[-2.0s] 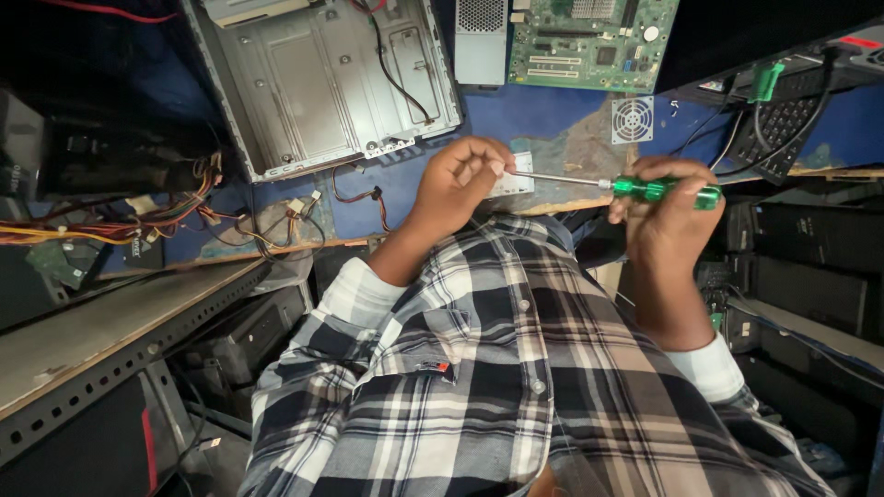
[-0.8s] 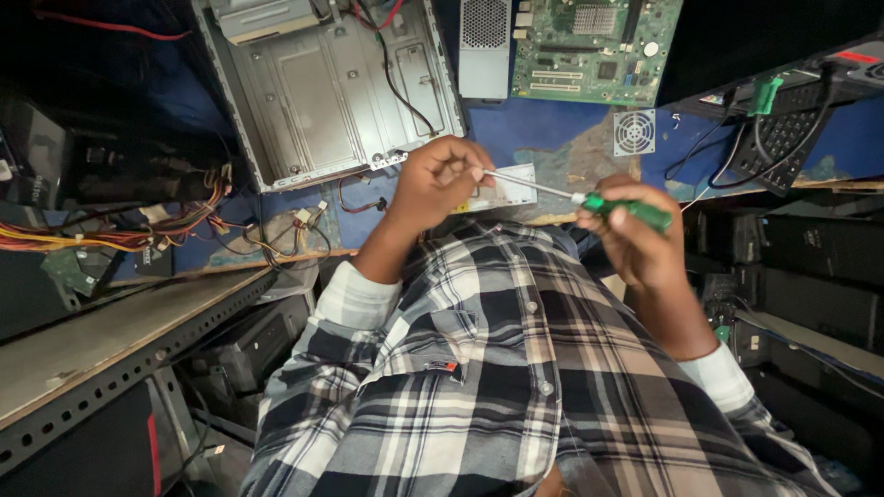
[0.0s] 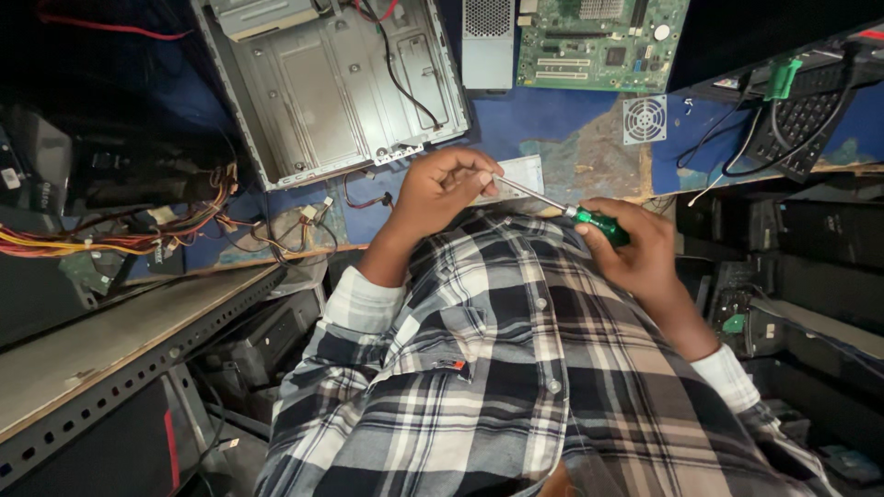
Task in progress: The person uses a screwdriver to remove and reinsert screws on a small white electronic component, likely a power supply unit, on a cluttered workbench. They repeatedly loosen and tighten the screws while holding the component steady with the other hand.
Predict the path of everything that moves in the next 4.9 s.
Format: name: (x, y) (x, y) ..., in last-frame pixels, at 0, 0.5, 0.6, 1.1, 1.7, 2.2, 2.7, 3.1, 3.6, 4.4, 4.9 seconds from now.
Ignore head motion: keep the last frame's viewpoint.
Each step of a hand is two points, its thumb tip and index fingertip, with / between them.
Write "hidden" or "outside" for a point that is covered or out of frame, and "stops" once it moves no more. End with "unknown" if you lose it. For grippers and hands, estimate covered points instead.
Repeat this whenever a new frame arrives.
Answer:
green-handled screwdriver: (568, 210) (570, 210) (568, 210) (567, 210) (570, 207) (620, 204) (604, 201) (604, 195) (618, 192) (584, 152) (574, 146)
left hand: (483, 178)/(489, 172) (490, 178)/(494, 170) (490, 177)/(494, 169) (492, 180)/(500, 166) (493, 177)/(502, 154) (530, 202)/(524, 146) (534, 194)/(525, 160) (529, 198)/(523, 157) (541, 196)/(526, 157) (533, 208)/(541, 151) (515, 205)/(515, 150)
right hand: (578, 227)/(588, 203) (582, 225)/(589, 204) (580, 225)/(587, 204) (579, 225)/(584, 204) (583, 222)/(587, 202) (631, 218)/(638, 204) (610, 208)/(620, 193) (605, 199)/(616, 185) (622, 195)/(632, 185) (591, 156)/(599, 138) (587, 147)/(594, 131)

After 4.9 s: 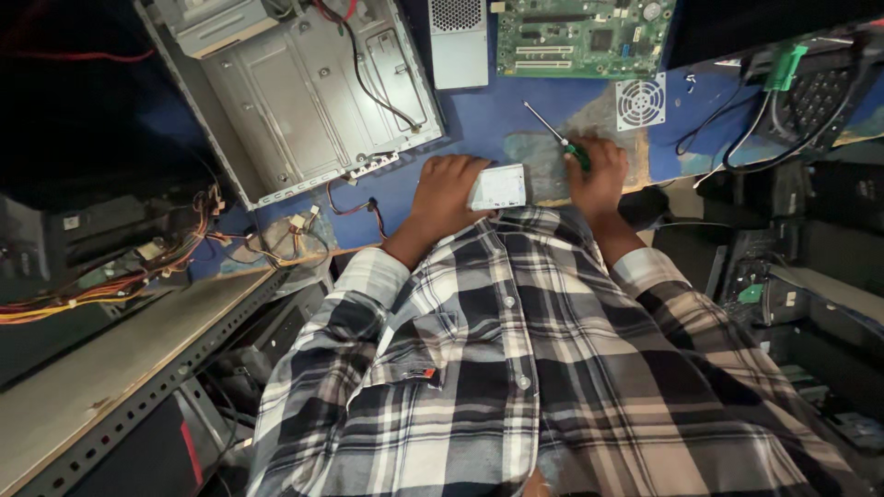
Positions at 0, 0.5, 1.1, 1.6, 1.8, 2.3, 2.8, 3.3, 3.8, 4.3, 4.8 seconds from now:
white power supply unit with yellow label: (477, 191) (478, 192) (481, 192) (481, 192) (475, 195) (470, 197) (481, 187) (493, 183) (490, 201) (498, 202) (496, 219)
left hand: (491, 217)/(487, 161) (491, 218)/(490, 165) (497, 214)/(493, 168) (488, 220)/(483, 164) (463, 216)/(447, 173) (460, 217)/(442, 182) (497, 211)/(489, 164) (481, 197)/(468, 146) (489, 218)/(479, 165) (503, 220)/(481, 165) (515, 243)/(485, 204)
right hand: (566, 150)/(573, 134) (528, 205)/(536, 151) (520, 211)/(520, 162) (511, 215)/(520, 163) (499, 217)/(509, 164) (494, 218)/(500, 169) (497, 211)/(513, 156) (505, 201)/(528, 141) (497, 219)/(504, 183) (508, 220)/(518, 187) (527, 255)/(525, 190)

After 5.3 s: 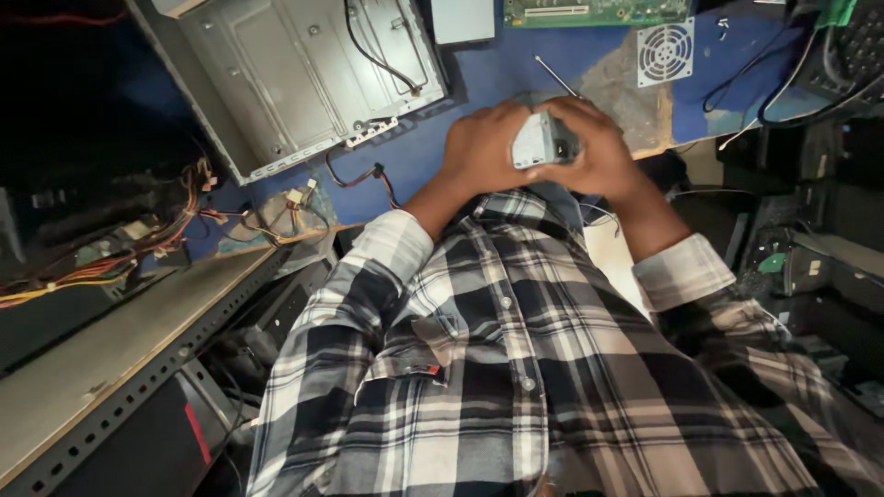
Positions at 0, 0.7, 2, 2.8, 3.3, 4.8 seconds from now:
green-handled screwdriver: (572, 92) (572, 92) (584, 97) (603, 132) (598, 112) (586, 131)
white power supply unit with yellow label: (517, 145) (478, 152) (477, 133) (469, 137) stops
left hand: (543, 173)/(531, 119) (522, 170)/(504, 129) (523, 135)/(499, 101) (508, 137)/(492, 100) (513, 147)/(497, 101) (511, 149)/(494, 102)
right hand: (528, 176)/(540, 107) (514, 176)/(525, 113) (590, 118)/(599, 96) (600, 150)/(608, 135) (604, 131)/(609, 115) (586, 156)/(598, 139)

